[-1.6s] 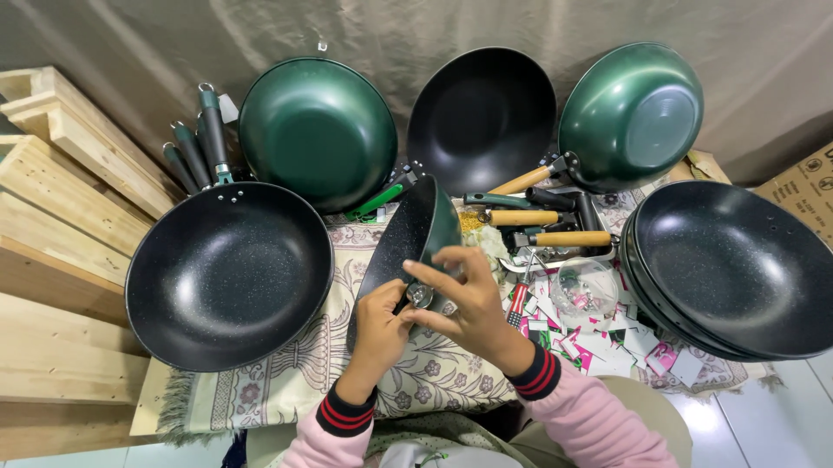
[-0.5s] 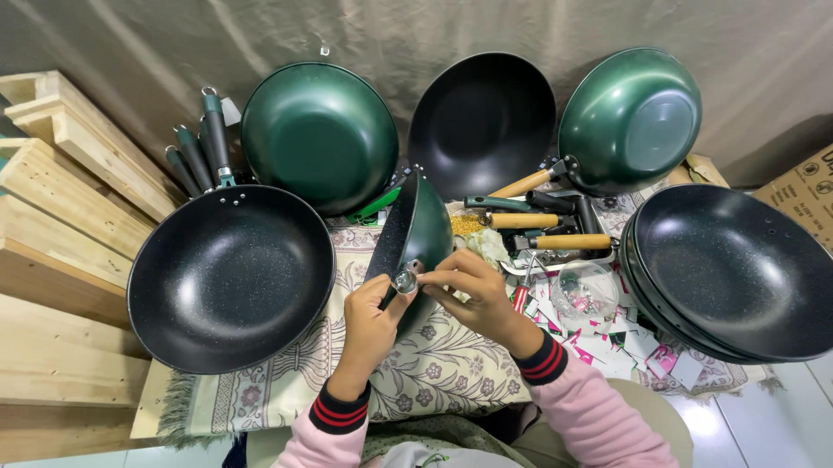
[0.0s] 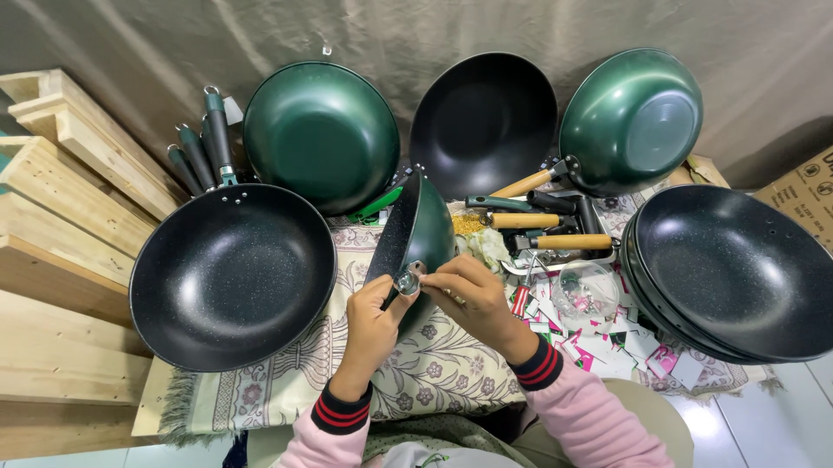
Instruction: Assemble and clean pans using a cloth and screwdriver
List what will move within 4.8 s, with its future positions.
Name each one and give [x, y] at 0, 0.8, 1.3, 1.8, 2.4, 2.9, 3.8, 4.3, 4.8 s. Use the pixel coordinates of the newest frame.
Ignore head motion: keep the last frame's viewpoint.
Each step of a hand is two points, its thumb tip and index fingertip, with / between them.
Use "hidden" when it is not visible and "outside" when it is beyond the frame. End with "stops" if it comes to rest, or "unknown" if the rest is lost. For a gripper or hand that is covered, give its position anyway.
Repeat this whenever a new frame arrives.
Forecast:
left hand: [416, 284]/[399, 316] [414, 283]/[396, 316] [417, 284]/[402, 315] [416, 284]/[400, 317] [407, 279]/[398, 316] [411, 278]/[396, 317] [412, 278]/[420, 280] [421, 281]/[424, 270] [414, 282]/[411, 262]

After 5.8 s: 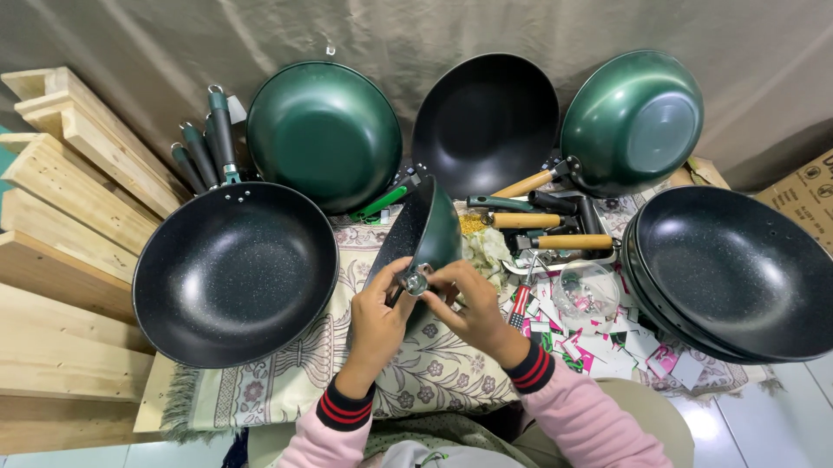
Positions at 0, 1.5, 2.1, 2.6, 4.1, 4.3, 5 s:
left hand: [416, 280]/[415, 259] [417, 278]/[414, 258] [416, 283]/[414, 264] [412, 272]/[411, 264] [387, 270]/[391, 269] stops
right hand: [423, 293]/[429, 279] [427, 286]/[419, 280] [429, 289]/[432, 284] [508, 257]/[508, 253] [556, 299]/[555, 287] [560, 296]/[556, 282] [561, 298]/[563, 294]

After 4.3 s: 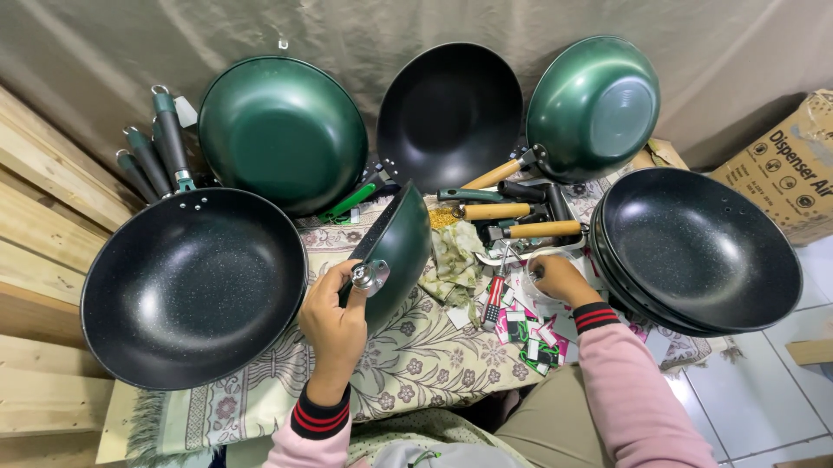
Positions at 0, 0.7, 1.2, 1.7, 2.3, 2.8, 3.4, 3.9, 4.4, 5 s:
green wok with speckled black interior and dark handle: [391, 252] [391, 255] [389, 254] [392, 258] [380, 282] [379, 285] [379, 279] [374, 272] [387, 256] [385, 244]
left hand: [358, 273]/[362, 272] [357, 271]/[363, 272] [355, 271]/[361, 271] [367, 278]/[370, 275] [375, 292]/[378, 288] [375, 295]/[378, 287] [374, 291]/[372, 275] [389, 296]/[394, 297] [382, 276]/[391, 267] [367, 273]/[374, 260]
right hand: [535, 283]/[530, 270] [537, 285]/[539, 281] [540, 282]/[541, 278] [520, 238]/[521, 231] [378, 248]/[370, 247] [385, 269]/[377, 270] [388, 260]/[340, 253] [405, 267]/[373, 258] [499, 224]/[498, 208] [546, 273]/[539, 264]

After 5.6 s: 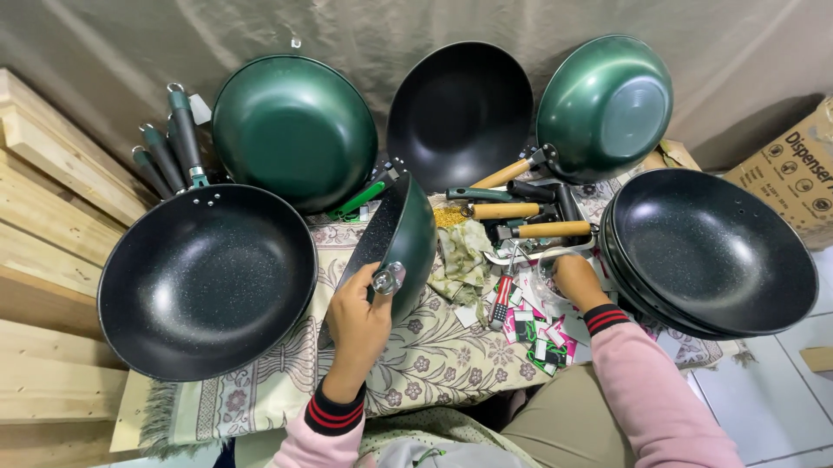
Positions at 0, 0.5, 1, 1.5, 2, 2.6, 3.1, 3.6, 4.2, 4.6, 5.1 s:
left hand: [388, 273]/[393, 269] [392, 278]/[397, 279] [395, 285]/[397, 288] [404, 283]/[405, 292] [405, 285]/[407, 292] [409, 285]/[406, 292] [411, 287]/[408, 291] [404, 290]/[409, 291] [404, 284]/[408, 288] [389, 284]/[397, 284] [390, 284]/[398, 284]
right hand: [557, 274]/[555, 272] [545, 257]/[549, 256] [425, 278]/[423, 271] [419, 276]/[417, 274] [421, 274]/[422, 270] [418, 281]/[417, 275] [419, 283]/[417, 275] [420, 279]/[416, 277] [417, 284]/[420, 279] [420, 286]/[413, 280] [420, 287]/[413, 281]

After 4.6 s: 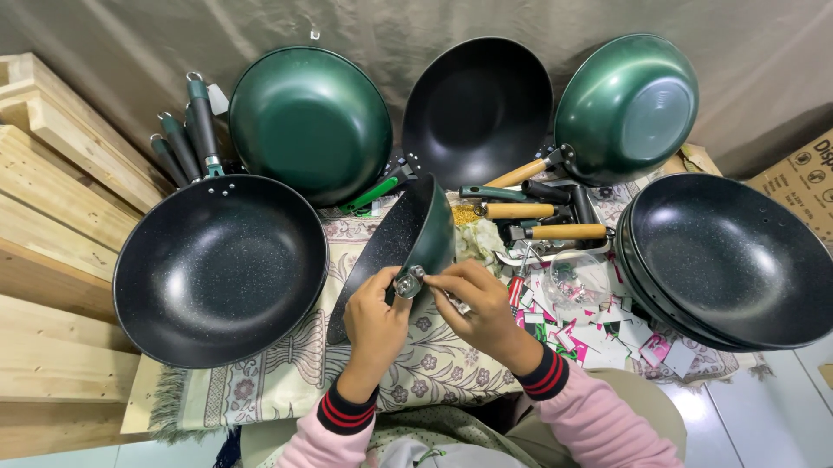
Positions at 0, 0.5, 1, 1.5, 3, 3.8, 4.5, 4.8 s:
left hand: [401, 281]/[409, 281] [402, 281]/[410, 282] [415, 288]/[423, 288] [416, 288]/[422, 286] [419, 287]/[425, 291] [418, 289]/[425, 289] [418, 294]/[425, 281] [423, 294]/[429, 283]

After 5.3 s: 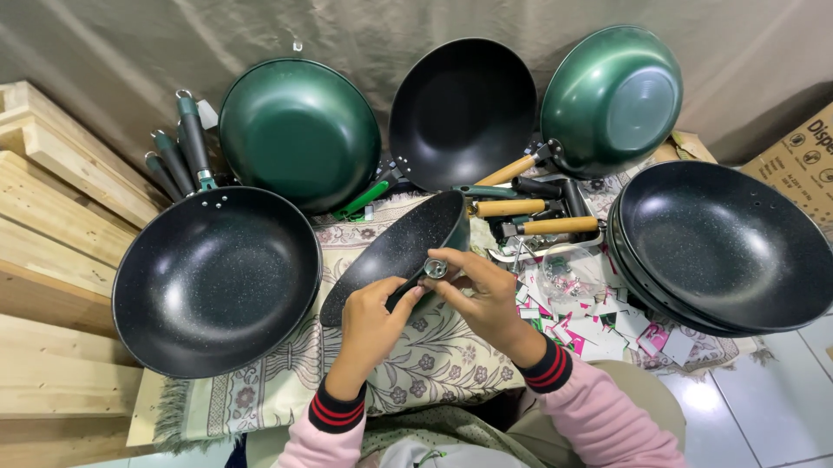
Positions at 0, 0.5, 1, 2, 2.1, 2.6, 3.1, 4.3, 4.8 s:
green wok with speckled black interior and dark handle: [404, 252] [404, 253] [406, 251] [399, 250] [400, 252] [398, 253] [394, 263] [385, 277] [385, 263]
left hand: [417, 289]/[416, 291] [422, 291]/[411, 291] [405, 277]/[393, 285] [399, 273]/[388, 283] [399, 274]/[388, 284] [399, 280]/[390, 287] [408, 291]/[395, 292] [405, 290]/[391, 290] [420, 282]/[411, 296]
right hand: [433, 279]/[435, 251] [433, 280]/[436, 251] [464, 256]/[467, 223] [554, 270]/[552, 266] [554, 269]/[552, 267] [559, 265]/[562, 261] [424, 216]/[420, 208] [393, 276]/[396, 279] [391, 267]/[416, 270]

